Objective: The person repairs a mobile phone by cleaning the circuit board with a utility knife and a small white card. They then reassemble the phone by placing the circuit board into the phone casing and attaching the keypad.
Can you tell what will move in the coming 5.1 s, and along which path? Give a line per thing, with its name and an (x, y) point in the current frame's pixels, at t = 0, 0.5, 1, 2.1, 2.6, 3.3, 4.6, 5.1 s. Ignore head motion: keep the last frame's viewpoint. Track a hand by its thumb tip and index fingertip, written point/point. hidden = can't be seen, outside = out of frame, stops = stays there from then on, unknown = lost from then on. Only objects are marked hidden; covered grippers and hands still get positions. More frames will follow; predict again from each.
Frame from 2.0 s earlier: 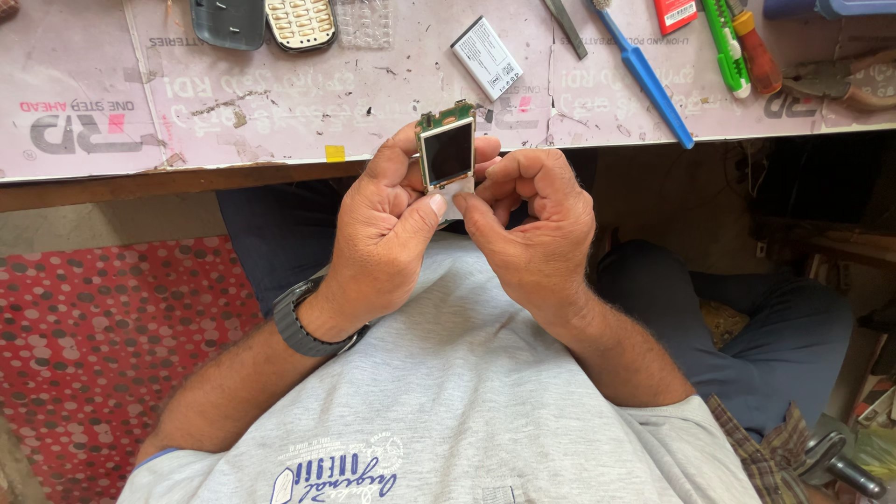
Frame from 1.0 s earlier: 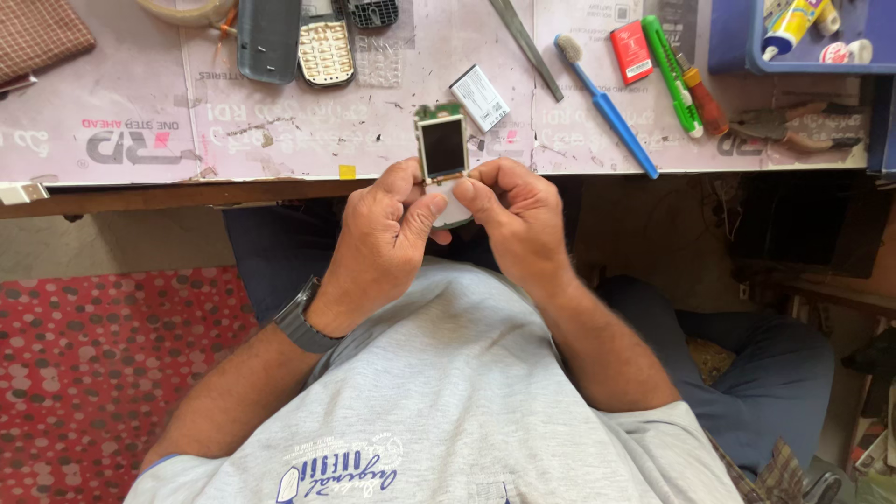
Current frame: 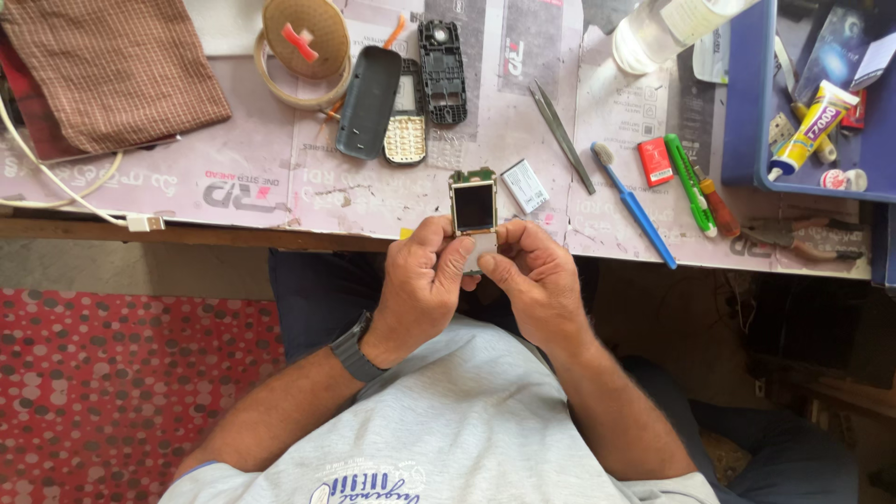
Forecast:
green phone circuit board with screen: (475, 220) (473, 212) (466, 214) (545, 171) hidden hidden (545, 203) (464, 244)
black inner phone casing: (442, 71) (442, 71) (442, 71) (442, 71) (442, 71) (490, 134) (436, 222) (431, 232)
left hand: (475, 244)/(475, 232) (472, 239)/(470, 232) (467, 239)/(465, 231) (393, 194)/(382, 178) (382, 174)/(367, 153) (430, 177)/(413, 150) (395, 183)/(456, 176) (411, 224)/(460, 184)
right hand: (490, 251)/(488, 244) (488, 241)/(485, 237) (484, 243)/(479, 237) (572, 189)/(573, 172) (464, 122)/(498, 98) (514, 176)/(519, 131) (598, 229)/(539, 197) (471, 287)/(482, 240)

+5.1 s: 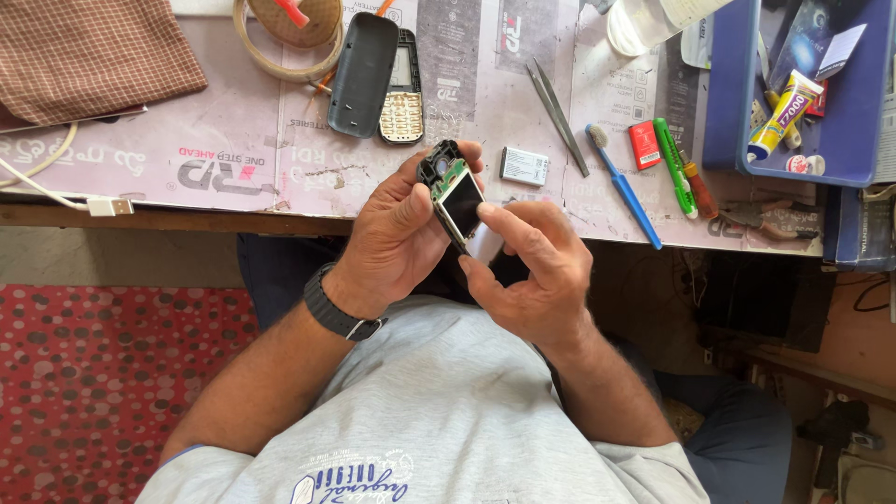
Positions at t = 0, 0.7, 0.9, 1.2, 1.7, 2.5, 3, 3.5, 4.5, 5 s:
green phone circuit board with screen: (466, 213) (466, 211) (467, 211) (462, 204) (451, 198) (463, 210) (476, 219) (470, 224) (377, 176) (415, 176)
black inner phone casing: (445, 196) (448, 210) (454, 213) (443, 200) (457, 202) (474, 214) (489, 220) (484, 224) (374, 181) (412, 182)
clear keypad membrane: (447, 126) (447, 126) (447, 126) (447, 126) (447, 126) (447, 126) (447, 126) (447, 126) (436, 184) (431, 212)
left hand: (415, 190)/(461, 150) (433, 221)/(467, 167) (437, 216)/(481, 168) (458, 221)/(480, 164) (439, 190)/(462, 161) (473, 219)/(484, 176) (454, 203)/(475, 177) (444, 200)/(460, 189) (345, 161)/(389, 140) (389, 172)/(423, 136)
right hand: (471, 257)/(487, 208) (464, 259)/(482, 206) (464, 255)/(485, 203) (457, 257)/(477, 203) (468, 257)/(497, 205) (477, 260)/(493, 215) (487, 243)/(485, 223) (482, 245)/(477, 233) (468, 129)/(471, 114) (451, 203)/(445, 171)

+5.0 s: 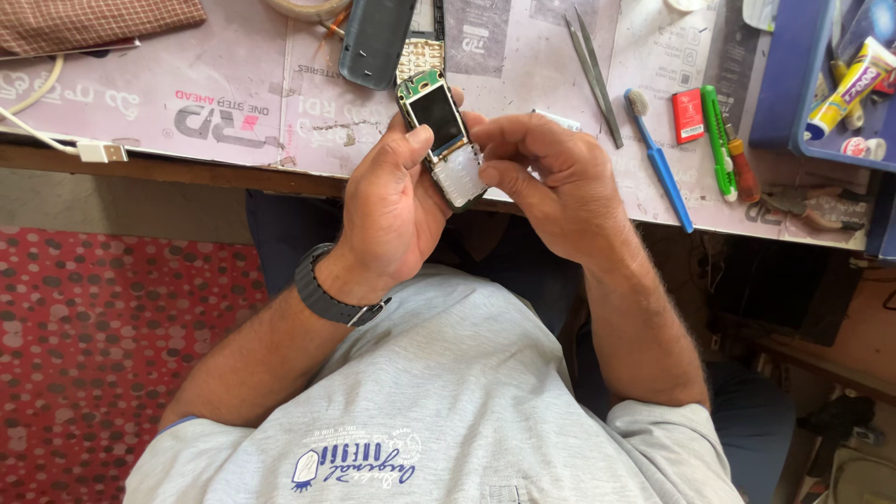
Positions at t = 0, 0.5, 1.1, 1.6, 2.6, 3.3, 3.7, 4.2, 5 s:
green phone circuit board with screen: (442, 137) (417, 150) (422, 150) (402, 147) (432, 138) (447, 155) (459, 156) (463, 160) (478, 173)
black inner phone casing: (440, 140) (414, 153) (422, 153) (402, 150) (423, 141) (444, 158) (455, 158) (460, 162) (476, 174)
clear keypad membrane: (459, 174) (486, 174) (518, 176) hidden hidden (510, 189) (486, 190) (490, 196) (514, 210)
left hand: (414, 130)/(454, 92) (442, 146)/(438, 111) (447, 145)/(448, 114) (400, 121)/(425, 105) (479, 153)/(463, 117) (434, 133)/(464, 110) (428, 144)/(464, 103) (451, 190)/(476, 119) (481, 212)/(479, 152)
right hand: (479, 170)/(475, 134) (506, 179)/(508, 161) (493, 173)/(499, 160) (473, 153)/(477, 116) (512, 179)/(526, 167) (475, 219)/(509, 186) (456, 226)/(494, 188) (459, 229)/(495, 190) (506, 211)/(500, 192)

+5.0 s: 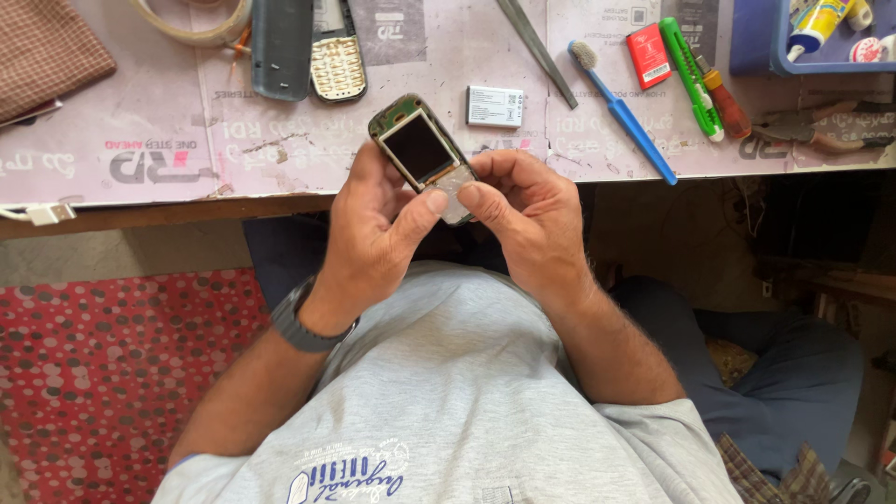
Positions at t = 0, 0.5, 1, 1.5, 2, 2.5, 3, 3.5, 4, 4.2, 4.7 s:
clear keypad membrane: (454, 196) (449, 213) (443, 198) (450, 202) (444, 204) (447, 212) (449, 199) (429, 186) (432, 198) (422, 197) (437, 189)
left hand: (435, 200)/(426, 137) (439, 203)/(431, 167) (440, 204)/(424, 171) (429, 204)/(436, 168) (420, 199)/(435, 187) (424, 199)/(438, 190) (435, 189)/(441, 176) (428, 193)/(417, 173) (410, 186)/(427, 176) (398, 179)/(424, 176) (417, 184)/(426, 176)
right hand: (466, 193)/(461, 174) (460, 202)/(456, 197) (464, 191)/(448, 178) (465, 197)/(451, 178) (463, 201)/(445, 181) (466, 195)/(450, 190) (466, 176)/(455, 179) (447, 192)/(435, 170) (451, 196)/(437, 180) (445, 230)/(422, 173) (454, 189)/(438, 166)

